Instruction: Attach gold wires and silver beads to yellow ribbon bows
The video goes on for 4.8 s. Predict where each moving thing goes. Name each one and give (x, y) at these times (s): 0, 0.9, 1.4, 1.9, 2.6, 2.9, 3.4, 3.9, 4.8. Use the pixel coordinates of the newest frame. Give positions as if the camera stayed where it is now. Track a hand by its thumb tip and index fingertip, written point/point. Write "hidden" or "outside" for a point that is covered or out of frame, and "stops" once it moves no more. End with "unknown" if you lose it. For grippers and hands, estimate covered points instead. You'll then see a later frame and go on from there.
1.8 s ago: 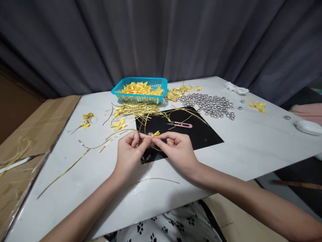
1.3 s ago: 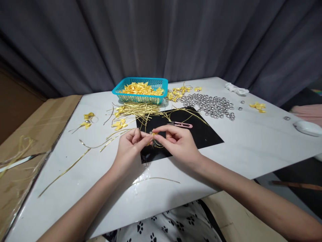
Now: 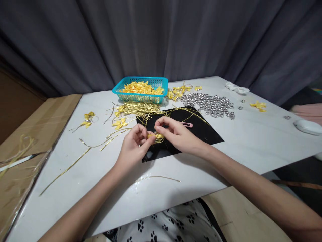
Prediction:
thin gold wire: (158, 140) (154, 131) (152, 125) (154, 125) (157, 140) (156, 140) (156, 140) (168, 134) (159, 123)
right hand: (155, 127)/(155, 130) (152, 114)/(155, 117) (153, 98)/(156, 102) (155, 88)/(157, 93) (161, 133)/(165, 139) (159, 141)/(159, 138) (159, 134)/(159, 136) (164, 126)/(163, 124) (150, 48)/(157, 84)

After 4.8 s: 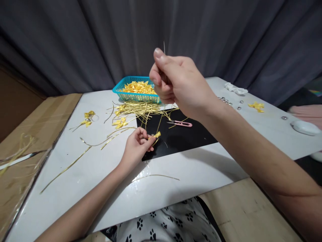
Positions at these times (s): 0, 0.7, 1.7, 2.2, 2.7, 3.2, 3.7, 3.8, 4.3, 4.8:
yellow ribbon bow with silver bead: (157, 135) (159, 140) (157, 132) (153, 131) (155, 131) (155, 131) (154, 133) (152, 131) (149, 128) (150, 127)
thin gold wire: (160, 122) (167, 127) (166, 133) (153, 143) (152, 142) hidden hidden hidden (152, 139) (151, 138)
left hand: (158, 137)/(146, 137) (160, 141)/(151, 141) (158, 136)/(154, 135) (152, 135)/(150, 133) (152, 136)/(153, 133) (155, 134)/(153, 135) (153, 136)/(153, 137) (151, 134)/(150, 136) (148, 131)/(136, 134) (149, 130)/(135, 136)
right hand: (152, 49)/(159, 83) (169, 94)/(175, 108) (165, 116)/(162, 124) (156, 132)/(158, 136) (154, 136)/(157, 140) (154, 139)/(157, 143) (154, 141)/(156, 145) (153, 138)/(155, 141) (154, 134)/(154, 134) (153, 138)/(153, 139)

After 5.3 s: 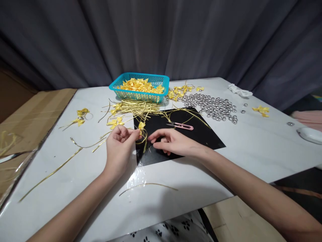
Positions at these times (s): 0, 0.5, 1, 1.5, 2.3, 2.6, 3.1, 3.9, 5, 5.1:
yellow ribbon bow with silver bead: (141, 126) (148, 132) (146, 129) (148, 132) (141, 126) (145, 130) (147, 129) (151, 131) (149, 130) (154, 134)
thin gold wire: (144, 139) (148, 145) (148, 141) (149, 144) (150, 132) (152, 135) (154, 135) (151, 143) (159, 137) (166, 132)
left hand: (140, 130)/(125, 138) (146, 134)/(131, 141) (144, 132)/(128, 140) (148, 132)/(132, 139) (141, 128)/(125, 136) (144, 131)/(129, 137) (147, 131)/(130, 137) (150, 133)/(135, 138) (148, 133)/(136, 136) (152, 137)/(140, 139)
right hand: (153, 143)/(149, 140) (150, 138)/(151, 139) (158, 138)/(149, 138) (146, 137)/(147, 138) (156, 129)/(159, 132) (162, 123)/(163, 125) (157, 129)/(158, 127) (156, 133)/(157, 137) (166, 113)/(171, 119) (180, 99)/(185, 104)

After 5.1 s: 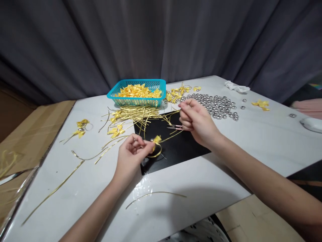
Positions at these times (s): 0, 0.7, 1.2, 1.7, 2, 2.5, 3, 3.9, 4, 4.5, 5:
yellow ribbon bow with silver bead: (156, 141) (156, 138) (156, 139) (150, 137) (148, 137) (144, 136) (151, 140) (166, 156) (164, 153) (150, 145) (148, 139)
thin gold wire: (169, 138) (153, 154) (153, 154) (150, 151) (151, 148) (153, 142) (150, 149) (160, 155) (158, 153) (149, 155) (149, 149)
left hand: (155, 144)/(143, 147) (154, 143)/(145, 146) (154, 143)/(144, 147) (148, 142)/(134, 148) (145, 141)/(130, 150) (143, 139)/(127, 148) (148, 141)/(133, 145) (162, 156)/(147, 151) (159, 152)/(144, 148) (151, 144)/(133, 145) (146, 140)/(127, 144)
right hand: (178, 103)/(184, 107) (156, 142)/(158, 149) (153, 145)/(160, 153) (154, 144)/(154, 148) (153, 147)/(154, 142) (161, 130)/(163, 132) (156, 143)/(154, 145) (153, 139)/(156, 141) (155, 136)/(158, 138) (154, 145)/(156, 148) (160, 146)/(158, 149)

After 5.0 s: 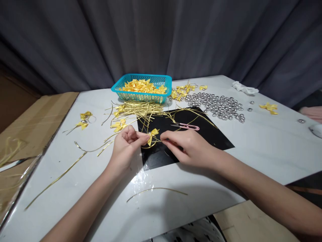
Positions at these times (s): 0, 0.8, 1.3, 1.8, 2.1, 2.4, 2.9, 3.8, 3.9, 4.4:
yellow ribbon bow with silver bead: (152, 134) (156, 139) (167, 154) (155, 144) (154, 143) (155, 145) (156, 143) (156, 144) (156, 143) (155, 138)
thin gold wire: (152, 145) (153, 149) (164, 149) (155, 154) (152, 152) (152, 153) (149, 151) (157, 151) (157, 150) (155, 148)
left hand: (150, 136)/(131, 139) (153, 139)/(136, 142) (161, 153)/(148, 152) (156, 141)/(138, 143) (156, 141)/(136, 143) (157, 142)/(136, 144) (155, 142)/(136, 144) (154, 141)/(139, 148) (154, 141)/(139, 148) (152, 139)/(135, 149)
right hand: (165, 143)/(162, 145) (164, 149)/(162, 153) (160, 139)/(161, 142) (158, 143)/(160, 147) (161, 146)/(158, 148) (166, 149)/(163, 151) (166, 152)/(161, 155) (154, 136)/(155, 141) (155, 134)/(156, 139) (154, 127)/(154, 130)

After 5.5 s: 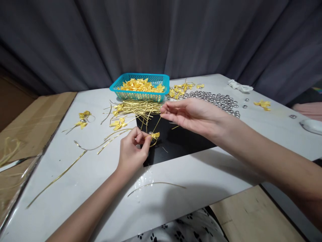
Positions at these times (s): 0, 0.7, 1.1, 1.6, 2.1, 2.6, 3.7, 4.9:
yellow ribbon bow with silver bead: (154, 136) (156, 136) (154, 140) (156, 139) (158, 139) (158, 138) (162, 146) (164, 146)
thin gold wire: (156, 126) (157, 142) (155, 147) (156, 148) (157, 149) (157, 150) (160, 157) (162, 157)
left hand: (151, 137)/(139, 143) (152, 137)/(139, 142) (153, 138)/(139, 142) (154, 138)/(139, 142) (155, 138)/(140, 143) (155, 139)/(139, 142) (160, 145)/(144, 145) (160, 146)/(145, 147)
right hand: (165, 106)/(165, 106) (166, 120)/(168, 121) (161, 138)/(155, 138) (162, 134)/(159, 137) (166, 138)/(167, 140) (164, 132)/(166, 135) (164, 142)/(165, 145) (161, 129)/(163, 145)

